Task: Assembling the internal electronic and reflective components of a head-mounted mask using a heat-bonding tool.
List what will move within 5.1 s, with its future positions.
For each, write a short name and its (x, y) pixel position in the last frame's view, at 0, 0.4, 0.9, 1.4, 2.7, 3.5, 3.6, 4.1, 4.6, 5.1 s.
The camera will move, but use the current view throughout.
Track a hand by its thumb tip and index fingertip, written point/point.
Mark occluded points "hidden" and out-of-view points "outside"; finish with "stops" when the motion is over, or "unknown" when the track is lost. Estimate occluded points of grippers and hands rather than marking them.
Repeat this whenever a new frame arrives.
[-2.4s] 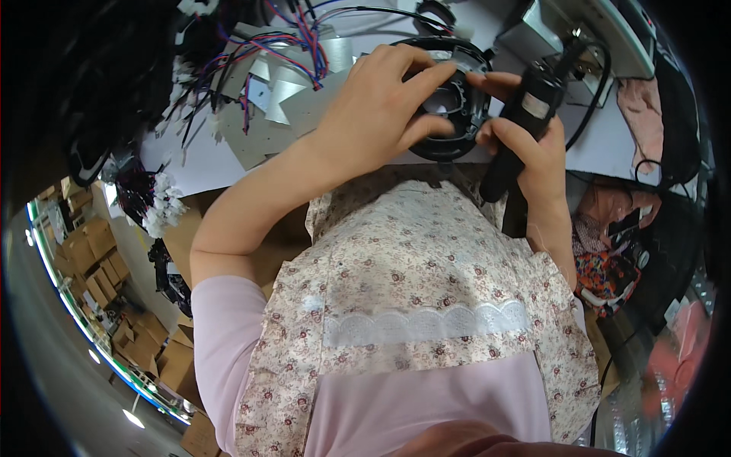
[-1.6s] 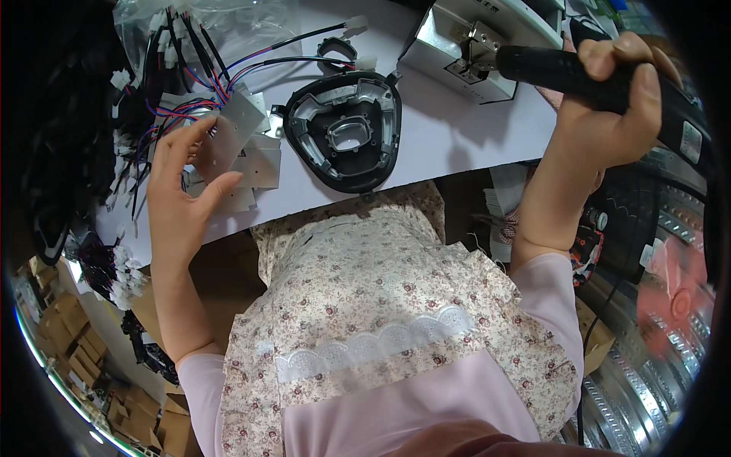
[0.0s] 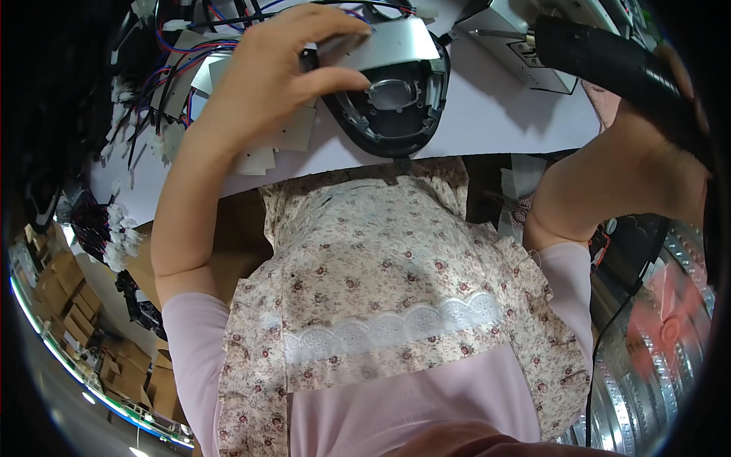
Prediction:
black electric screwdriver: hidden (584, 59) (523, 34) (515, 28) (639, 66) (457, 25) (440, 19) (498, 1) (647, 192) (489, 179)
black plastic housing: (388, 91) (392, 94) (391, 94) (393, 96) (386, 91) (390, 100) (389, 101) (393, 96) (247, 26) (217, 241)
metal plate with wires: (383, 46) (396, 67) (394, 72) (398, 73) (387, 74) (389, 77) (388, 78) (396, 77) hidden hidden
left hand: (359, 82)/(366, 30) (374, 101)/(382, 50) (374, 107)/(383, 54) (377, 107)/(387, 56) (348, 109)/(355, 50) (362, 106)/(364, 53) (364, 105)/(364, 55) (365, 100)/(366, 60) (173, 125)/(166, 75) (202, 269)/(201, 258)

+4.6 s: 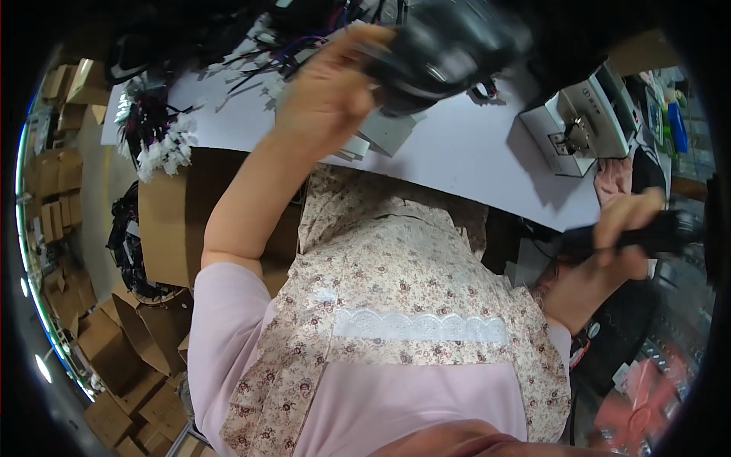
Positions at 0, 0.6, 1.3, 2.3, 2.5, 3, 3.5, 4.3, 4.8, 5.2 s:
black electric screwdriver: (628, 236) (510, 244) (532, 198) (535, 185) (550, 163) (502, 132) (555, 162) (504, 138) stops
black plastic housing: (443, 55) (237, 218) hidden hidden hidden hidden hidden hidden hidden hidden
black plastic housing: hidden hidden hidden (206, 27) (206, 20) (317, 47) (467, 141) (455, 152) stops
left hand: (362, 72)/(377, 42) (211, 234)/(215, 224) (535, 319)/(563, 292) (245, 42)/(222, 33) (224, 19)/(220, 37) (302, 103)/(289, 63) (482, 193)/(466, 157) (408, 6)/outside (405, 19)/outside (412, 22)/(420, 9)
right hand: (624, 257)/(630, 215) (503, 295)/(494, 275) (529, 240)/(509, 215) (523, 215)/(499, 174) (533, 157)/(517, 120) (482, 138)/(484, 108) (539, 151)/(529, 115) (497, 154)/(508, 120) stops

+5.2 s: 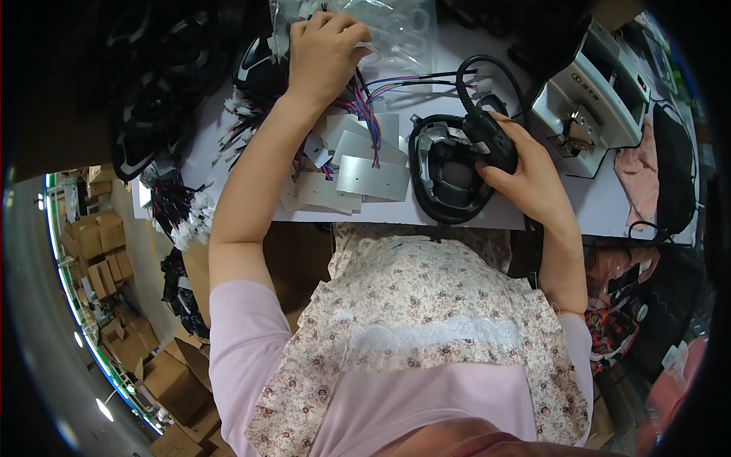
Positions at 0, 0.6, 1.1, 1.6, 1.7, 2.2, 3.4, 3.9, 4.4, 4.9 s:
black electric screwdriver: (492, 144) (500, 144) (555, 199) (560, 209) (559, 209) (562, 205) (527, 211) (515, 211) (512, 212) (508, 207)
clear plastic lens: (368, 48) (423, 104) (455, 165) (458, 173) (458, 174) (457, 174) (461, 163) stops
black retaining ring: (491, 106) (491, 106) (530, 114) (537, 121) (535, 121) (533, 121) (453, 164) stops
left hand: (367, 52)/(369, 35) (414, 101)/(413, 92) (441, 149)/(476, 151) (465, 158)/(506, 157) (467, 158)/(504, 159) (447, 166)/(457, 151) (451, 180)/(457, 139) (454, 183)/(461, 140) (454, 173)/(453, 138) (460, 184)/(468, 141)
right hand: (486, 168)/(490, 122) (489, 166)/(495, 114) (526, 195)/(536, 139) (532, 202)/(544, 147) (534, 201)/(540, 146) (531, 207)/(536, 151) (503, 223)/(498, 169) (490, 221)/(490, 166) (495, 220)/(486, 165) (487, 220)/(489, 174)

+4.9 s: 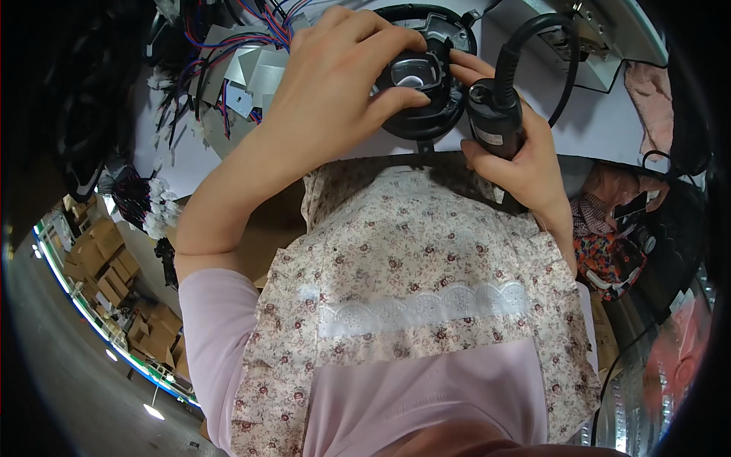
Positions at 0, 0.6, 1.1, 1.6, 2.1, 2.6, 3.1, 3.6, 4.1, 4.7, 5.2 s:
black electric screwdriver: (496, 123) (497, 124) (508, 129) (605, 155) (605, 123) (529, 110) (526, 113) (548, 119) hidden hidden hidden
black plastic housing: (421, 73) (420, 76) (415, 72) (426, 72) (426, 72) (437, 67) (431, 68) (424, 67) stops
black retaining ring: (416, 71) (415, 74) (430, 73) (430, 73) (430, 73) (434, 68) stops
metal plate with wires: hidden hidden (307, 119) (302, 113) (372, 58) (391, 40) (388, 50) (369, 56) outside outside (374, 0)
left hand: (423, 99)/(425, 43) (407, 90)/(414, 50) (295, 93)/(274, 61) (291, 140)/(272, 94) (404, 110)/(388, 54) (438, 98)/(430, 41) (421, 84)/(407, 20) (356, 97)/(346, 39) (330, 45)/outside (357, 39)/outside (349, 47)/(351, 1)
right hand: (469, 142)/(464, 83) (469, 144)/(462, 81) (486, 145)/(468, 85) (597, 159)/(584, 76) (578, 106)/(580, 68) (493, 107)/(484, 62) (489, 111)/(481, 62) (517, 119)/(509, 80) unknown

